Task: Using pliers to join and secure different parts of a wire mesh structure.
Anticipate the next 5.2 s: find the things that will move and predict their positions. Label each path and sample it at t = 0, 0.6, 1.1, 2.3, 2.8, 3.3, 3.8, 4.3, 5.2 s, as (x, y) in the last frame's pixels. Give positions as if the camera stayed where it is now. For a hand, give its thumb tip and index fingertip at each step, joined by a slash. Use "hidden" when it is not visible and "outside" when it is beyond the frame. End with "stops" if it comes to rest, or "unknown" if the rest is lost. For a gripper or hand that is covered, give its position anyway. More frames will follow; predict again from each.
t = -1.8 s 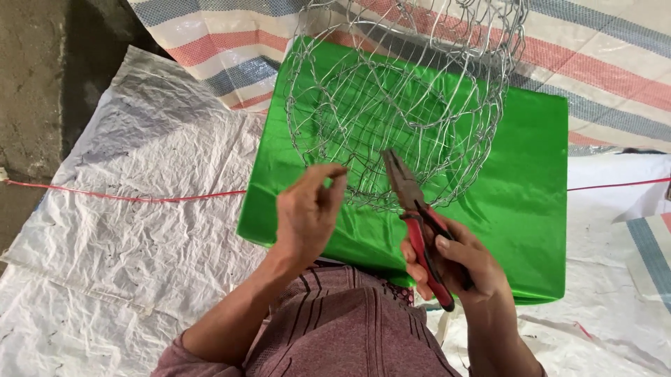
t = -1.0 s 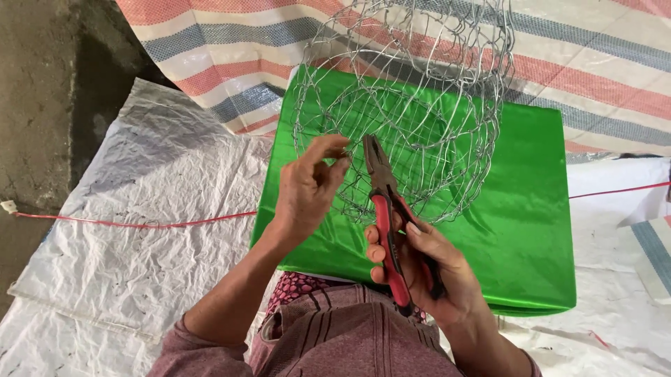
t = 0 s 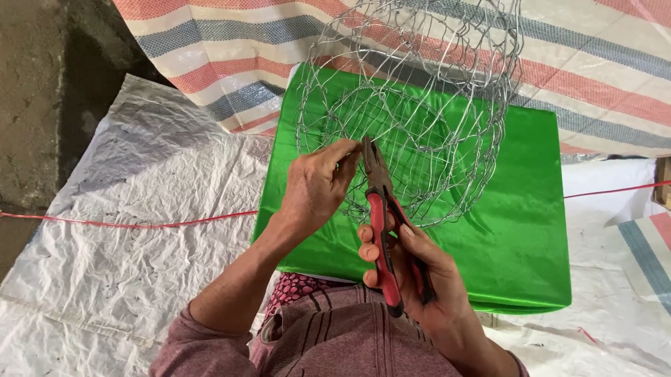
red and black pliers: (383, 199) (388, 195) (391, 202) (471, 246) (430, 260) (403, 245) (403, 235) (402, 229) (414, 235)
wire mesh basket: (409, 110) (407, 110) (407, 114) (399, 121) (399, 121) (399, 121) (406, 118) stops
left hand: (356, 156)/(362, 153) (355, 153)/(352, 163) (354, 162)/(351, 166) (341, 182)/(348, 174) (342, 210)/(348, 197) (360, 198)/(367, 181) (370, 193)/(374, 191) (365, 195)/(366, 195) (352, 204)/(358, 199)
right hand: (402, 230)/(374, 203) (418, 229)/(379, 200) (409, 240)/(384, 208) (493, 285)/(459, 250) (447, 302)/(417, 271) (428, 274)/(411, 263) (428, 262)/(410, 250) (426, 251)/(409, 248) (440, 262)/(418, 254)

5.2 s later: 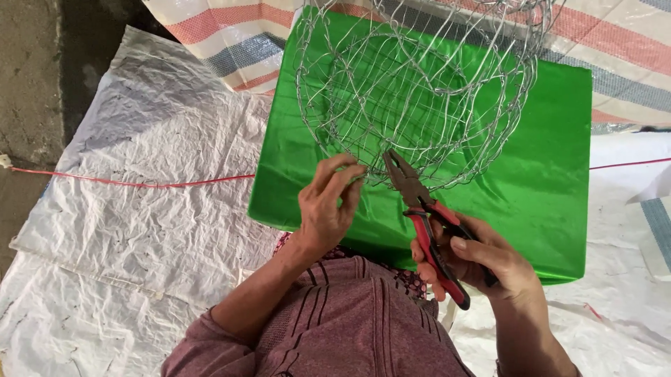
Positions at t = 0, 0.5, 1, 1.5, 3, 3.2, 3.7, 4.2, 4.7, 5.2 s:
red and black pliers: (423, 209) (416, 211) (416, 206) (412, 207) (464, 210) (463, 206) (414, 224) (347, 185) (331, 162) (322, 153)
wire mesh basket: (421, 82) (421, 82) (422, 78) (422, 79) (420, 72) (420, 72) (420, 72) (420, 72) (425, 55) (421, 55)
left hand: (358, 175)/(365, 169) (354, 175)/(368, 163) (370, 167)/(382, 178) (365, 171)/(379, 177) (397, 201)/(407, 174) (407, 193)/(419, 164) (310, 144)/(307, 124) (311, 127)/(319, 112) (306, 115)/(318, 107) (309, 110)/(319, 125)
right hand: (448, 239)/(426, 230) (444, 238)/(420, 229) (451, 225)/(432, 224) (443, 225)/(429, 225) (493, 234)/(474, 226) (497, 227)/(477, 223) (442, 268)/(407, 241) (364, 225)/(349, 211) (346, 195)/(327, 180) (340, 183)/(322, 176)

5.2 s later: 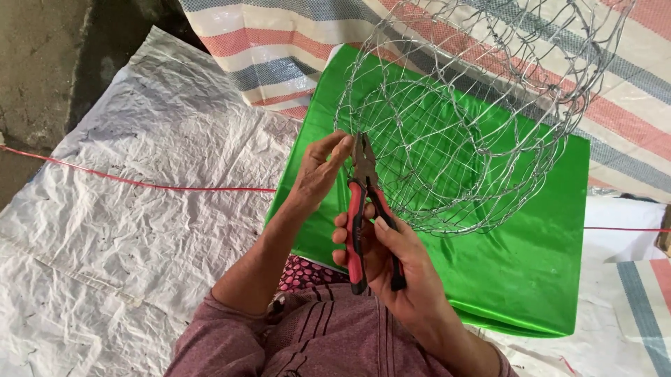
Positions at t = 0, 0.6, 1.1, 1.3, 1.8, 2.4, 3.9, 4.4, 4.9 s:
red and black pliers: (366, 188) (366, 188) (365, 192) (367, 195) (383, 191) (388, 184) (510, 210) (437, 247) (400, 253)
left hand: (349, 142)/(354, 156) (351, 145)/(355, 160) (354, 146)/(359, 161) (355, 147)/(358, 161) (362, 140)/(363, 158) (363, 131)/(367, 157) (305, 133)/(313, 128) (340, 166)/(344, 159) (347, 162)/(350, 145)
right hand: (382, 221)/(362, 210) (369, 219)/(364, 210) (361, 223)/(358, 213) (372, 229)/(356, 204) (392, 223)/(372, 201) (396, 212)/(384, 200) (523, 261)/(500, 225) (449, 275)/(432, 262) (413, 278)/(400, 269)

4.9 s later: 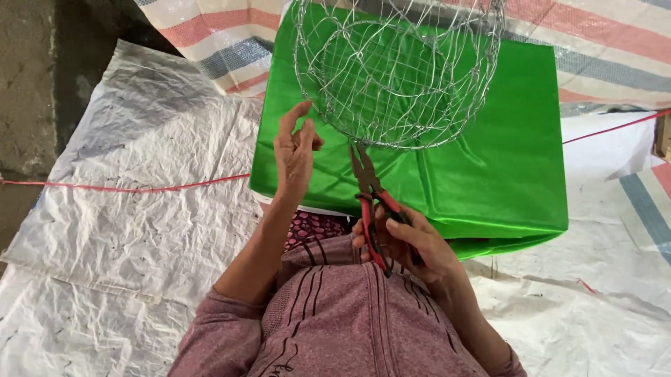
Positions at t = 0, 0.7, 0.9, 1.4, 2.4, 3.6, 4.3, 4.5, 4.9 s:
red and black pliers: (373, 198) (343, 173) (335, 170) (334, 162) (339, 167) (392, 209) (391, 201) (393, 198) (395, 195)
wire mesh basket: (398, 54) (398, 54) (409, 43) (406, 36) (400, 45) (397, 54) stops
left hand: (306, 119)/(307, 103) (308, 123)/(323, 113) (309, 124)/(323, 118) (318, 126)/(332, 126) (317, 120)/(326, 138) (343, 148)/(353, 143) (339, 164)/(350, 151) (345, 165)/(355, 151) (339, 164)/(349, 155)
right hand: (389, 218)/(377, 214) (358, 194)/(347, 190) (350, 194)/(338, 189) (349, 189)/(337, 186) (346, 191)/(342, 187) (408, 235)/(399, 231) (411, 222)/(399, 219) (415, 219)/(401, 217) (423, 215)/(409, 211)

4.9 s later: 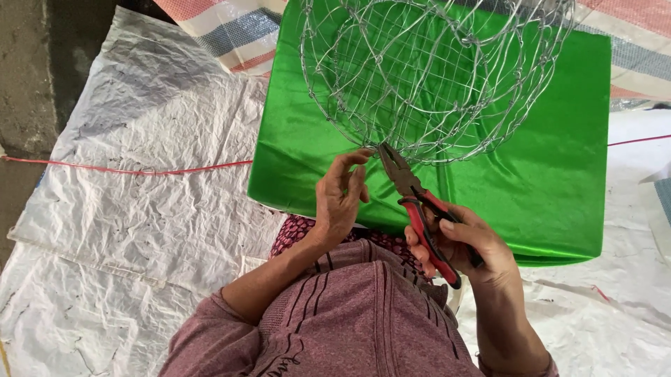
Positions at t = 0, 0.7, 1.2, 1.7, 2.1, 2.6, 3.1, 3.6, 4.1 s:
red and black pliers: (414, 199) (410, 193) (406, 197) (409, 199) (408, 207) (534, 168) (616, 3) outside outside
wire mesh basket: (432, 61) (432, 61) (432, 61) (432, 61) (432, 61) (432, 61) (432, 61) (463, 13) (472, 8)
left hand: (357, 164)/(367, 155) (365, 163)/(370, 142) (370, 155)/(377, 158) (371, 160)/(377, 167) (369, 160)/(375, 166) (353, 135)/(350, 113) (371, 39)/(365, 15) (378, 33)/(373, 43) outside/(353, 14)
right hand: (443, 221)/(427, 216) (436, 213)/(416, 205) (428, 220)/(412, 208) (425, 228)/(404, 220) (425, 236)/(416, 233) (541, 212)/(513, 181) (601, 34)/(604, 28) (592, 21)/(589, 17) (632, 25)/(636, 13)

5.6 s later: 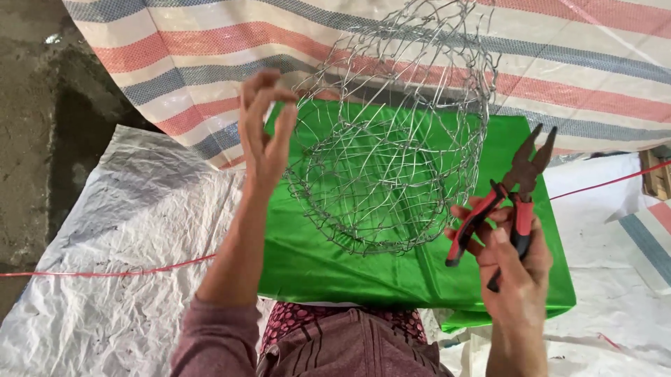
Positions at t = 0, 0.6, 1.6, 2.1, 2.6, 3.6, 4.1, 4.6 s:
red and black pliers: (511, 196) (432, 220) (443, 216) (437, 208) (434, 206) (446, 206) (441, 197) (437, 201)
left hand: (293, 105)/(297, 104) (313, 159)/(302, 139) (386, 193)/(383, 180) (388, 183)/(383, 172) (379, 180)/(383, 168) (368, 177)/(381, 168) stops
right hand: (494, 235)/(498, 213) (453, 257)/(425, 227) (478, 244)/(442, 215) (475, 232)/(435, 209) (472, 231)/(433, 213) (480, 226)/(443, 214) (476, 210)/(442, 206) (475, 214)/(439, 213)

